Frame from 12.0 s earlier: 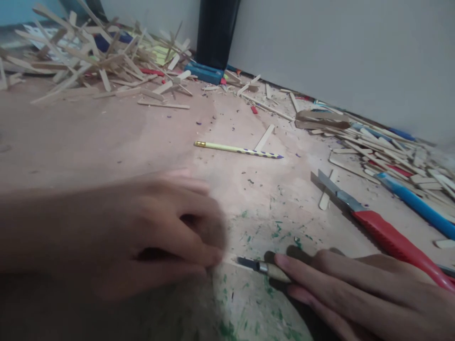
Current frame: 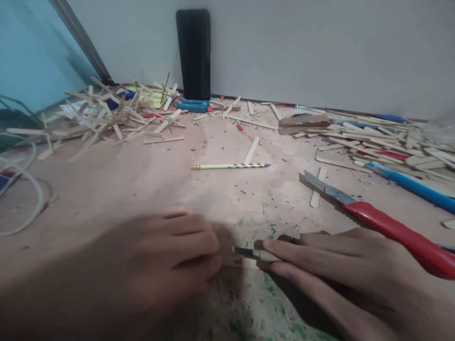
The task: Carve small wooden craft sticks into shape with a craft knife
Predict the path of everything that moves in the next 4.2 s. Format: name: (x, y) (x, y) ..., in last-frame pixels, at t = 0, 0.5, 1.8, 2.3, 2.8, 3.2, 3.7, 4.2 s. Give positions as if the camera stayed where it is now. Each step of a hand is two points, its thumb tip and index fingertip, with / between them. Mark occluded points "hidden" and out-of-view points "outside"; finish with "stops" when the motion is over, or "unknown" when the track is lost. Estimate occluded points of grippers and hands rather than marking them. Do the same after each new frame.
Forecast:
wooden-handled carving knife: (267, 256) (263, 264) hidden hidden (261, 269) (263, 267) (272, 267) (260, 270)
wooden craft stick: (230, 260) (227, 261) (225, 262) (225, 262) (227, 263) (238, 250) (233, 256) (235, 256)
left hand: (208, 267)/(203, 282) (218, 270)/(210, 285) (219, 269)/(195, 286) (214, 268)/(204, 285) (210, 272)/(210, 286) (212, 293)/(208, 303) (232, 300)/(247, 234) (231, 300)/(250, 236)
right hand: (280, 254)/(282, 293) (279, 268)/(255, 265) unknown

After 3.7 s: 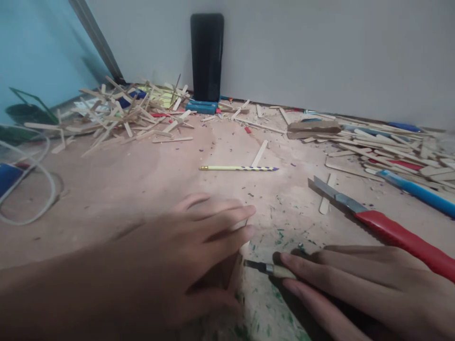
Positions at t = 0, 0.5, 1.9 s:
wooden-handled carving knife: (280, 272) (269, 274) (280, 265)
left hand: (238, 303)/(255, 236) (237, 303)/(257, 239) (231, 278)/(248, 247)
right hand: (265, 303)/(262, 263) (287, 280)/(264, 277) (299, 266)/(284, 265)

